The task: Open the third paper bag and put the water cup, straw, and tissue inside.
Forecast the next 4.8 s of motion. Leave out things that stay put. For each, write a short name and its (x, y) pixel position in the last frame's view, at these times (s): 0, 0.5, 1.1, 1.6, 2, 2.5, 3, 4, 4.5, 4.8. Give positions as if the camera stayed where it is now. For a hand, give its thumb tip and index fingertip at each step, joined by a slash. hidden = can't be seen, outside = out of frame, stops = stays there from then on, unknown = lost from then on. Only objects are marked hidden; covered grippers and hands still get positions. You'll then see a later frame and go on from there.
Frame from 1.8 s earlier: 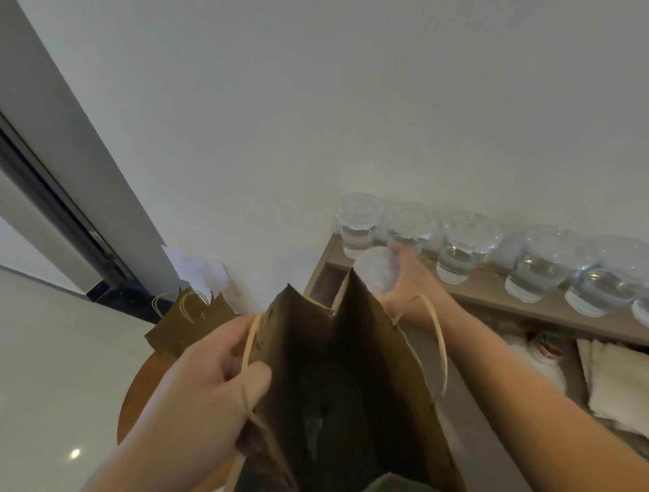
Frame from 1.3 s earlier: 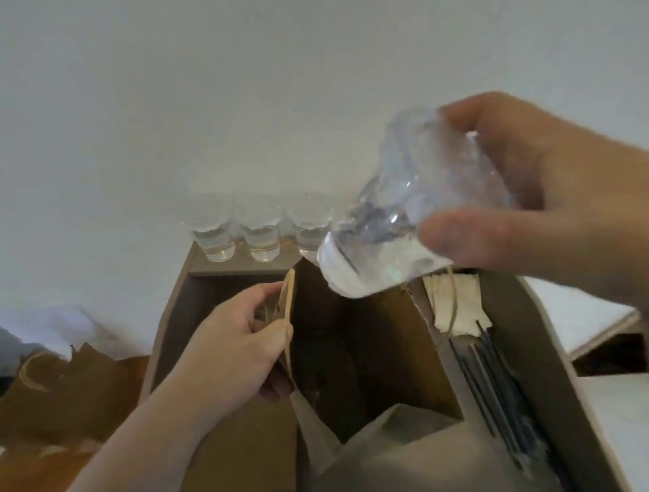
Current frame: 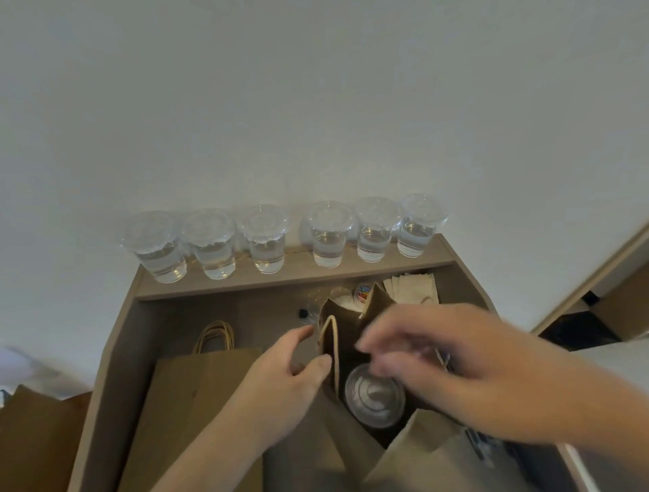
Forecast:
brown paper bag with handles: (383, 396) (383, 379) (377, 390) (396, 384) (386, 395) (385, 403) (395, 376) (406, 383) (394, 401) (391, 395)
clear lidded water cup: (374, 396) (383, 388) (378, 393) (392, 389) stops
wrapped black straw: hidden hidden hidden (470, 300) (480, 340) hidden hidden hidden hidden hidden
white paper tissue: (415, 290) (415, 290) (415, 290) (415, 290) (415, 290) (415, 290) (416, 299) (458, 280) (386, 366) (394, 395)
left hand: (328, 354)/(321, 322) (326, 355)/(341, 328) (329, 423)/(335, 396) (304, 352)/(316, 338) (333, 396)/(352, 361) (359, 402)/(340, 380) (363, 370)/(334, 345) (385, 405)/(345, 333) (373, 417)/(336, 325) (377, 411)/(338, 319)
right hand: (370, 371)/(350, 351) (400, 482)/(394, 444) (438, 406)/(439, 397) (507, 334)/(503, 327) (512, 319)/(499, 314) (378, 353)/(351, 314) (413, 311)/(407, 303) (481, 268)/(475, 288) (415, 323)/(431, 359) (409, 344)/(389, 303)

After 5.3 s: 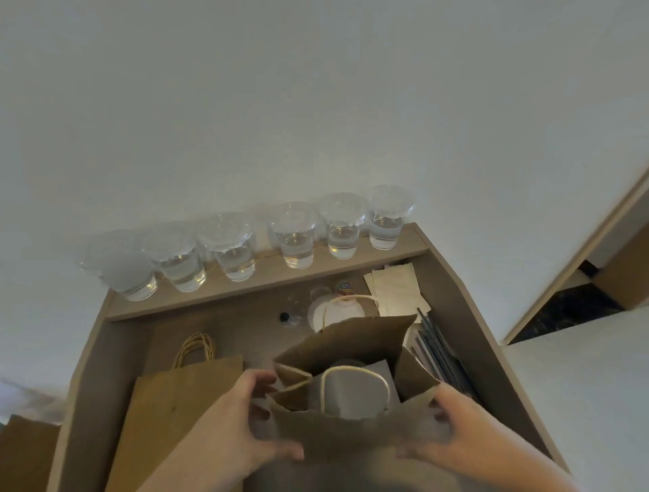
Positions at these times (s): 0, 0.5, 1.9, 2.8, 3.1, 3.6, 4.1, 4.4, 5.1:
brown paper bag with handles: (355, 396) (349, 400) (346, 394) (352, 396) (348, 414) (348, 414) (348, 414) (348, 414) (352, 418)
white paper tissue: (353, 391) (349, 373) hidden (335, 363) (337, 384) (337, 384) (337, 384) (337, 384) hidden
yellow paper clip: hidden hidden hidden hidden (338, 309) (326, 322) (325, 323) (329, 326) hidden
left hand: (309, 459)/(284, 376) (312, 398)/(310, 372) (308, 375)/(310, 365) (304, 368)/(304, 349) (298, 325)/(311, 321) (323, 326)/(328, 326) (314, 326)/(328, 325) (317, 328)/(331, 328) (342, 371)/(335, 368)
right hand: (398, 450)/(396, 395) (389, 406)/(387, 391) (354, 290)/(348, 288) (344, 300)/(341, 301) (344, 306)/(330, 305) (331, 321)/(330, 323) (330, 316)/(327, 321) (331, 314)/(332, 321) (338, 354)/(339, 362)

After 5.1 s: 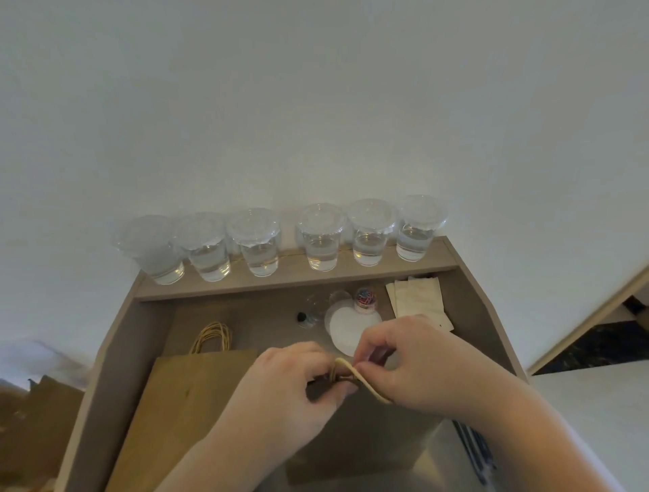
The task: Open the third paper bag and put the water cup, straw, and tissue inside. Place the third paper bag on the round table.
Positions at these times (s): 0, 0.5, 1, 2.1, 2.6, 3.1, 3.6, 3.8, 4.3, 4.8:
brown paper bag with handles: (360, 431) (352, 437) (348, 435) (361, 414) (378, 461) outside outside outside outside (41, 472)
yellow paper clip: hidden hidden hidden (363, 368) (376, 410) hidden hidden hidden hidden hidden
left hand: (357, 384)/(349, 379) (354, 387)/(358, 380) (356, 392)/(362, 379) (314, 373)/(327, 361) (313, 434)/(305, 413) unknown
right hand: (354, 366)/(354, 373) (352, 384)/(352, 384) (344, 381)/(348, 378) (411, 388)/(406, 359) (447, 426)/(384, 368) unknown

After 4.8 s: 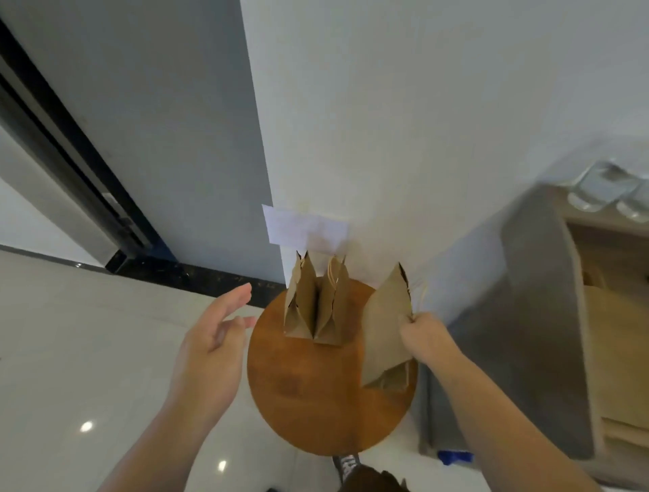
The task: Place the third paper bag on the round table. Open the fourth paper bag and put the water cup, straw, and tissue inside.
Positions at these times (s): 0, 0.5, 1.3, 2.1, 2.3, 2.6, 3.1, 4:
brown paper bag with handles: (386, 333) (359, 295) (372, 304) stops
brown paper bag with handles: (619, 360) (619, 360) (619, 360) (619, 360) (619, 360) (619, 360) (612, 342) outside
left hand: (233, 317)/(246, 285) (262, 268)/(269, 243) (301, 275)/(302, 243) outside outside outside outside outside
right hand: (403, 319)/(409, 340) (367, 286)/(369, 300) (390, 309)/(407, 300) outside outside outside outside outside

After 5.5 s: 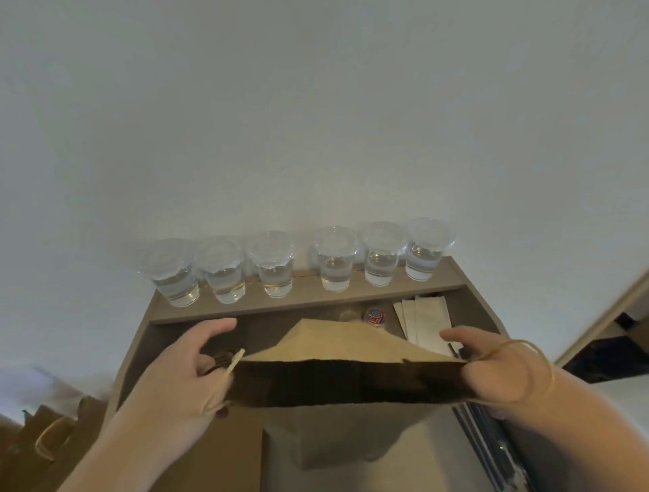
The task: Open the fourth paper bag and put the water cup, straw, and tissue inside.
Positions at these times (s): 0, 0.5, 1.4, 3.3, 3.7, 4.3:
brown paper bag with handles: (350, 391) (351, 388) (358, 400) (365, 404) (381, 406) (373, 408)
clear lidded water cup: (426, 250) (426, 250) (439, 211) (353, 413) (353, 417) (342, 427)
left hand: (239, 371)/(248, 326) (290, 380)/(305, 366) (289, 369)/(295, 360) (333, 365)/(321, 297) (368, 427)/(324, 318) (339, 455)/(321, 356)
right hand: (449, 387)/(430, 342) (426, 339)/(402, 318) (413, 207)/(427, 159) unknown

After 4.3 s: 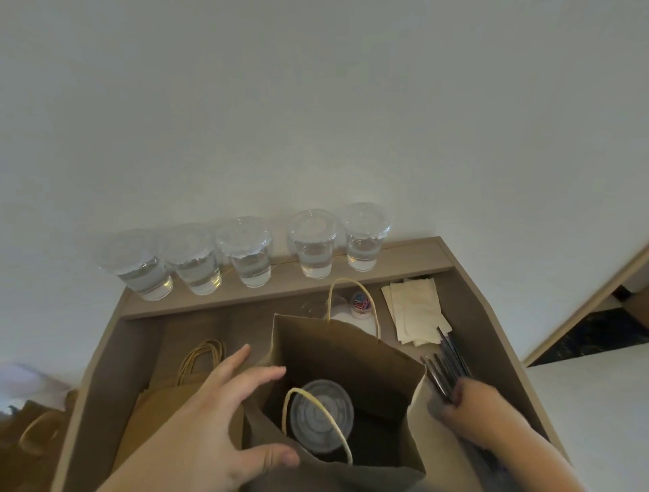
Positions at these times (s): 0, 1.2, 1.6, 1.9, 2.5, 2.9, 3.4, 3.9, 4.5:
wrapped black straw: (446, 385) (345, 370) (345, 370) (345, 370) (345, 370) (345, 370) hidden hidden hidden
white paper tissue: (418, 309) (418, 309) (418, 309) (415, 301) (417, 301) (413, 303) (449, 300) (320, 403) (314, 413)
left hand: (298, 467)/(287, 354) (291, 453)/(294, 363) unknown
right hand: (434, 407)/(447, 410) (395, 393)/(401, 361) (419, 315)/(410, 305) (398, 321)/(407, 301) (421, 322)/(417, 299) (420, 323)/(420, 302) (486, 276)/(467, 280) (331, 343)/(335, 371) (378, 352)/(348, 324)

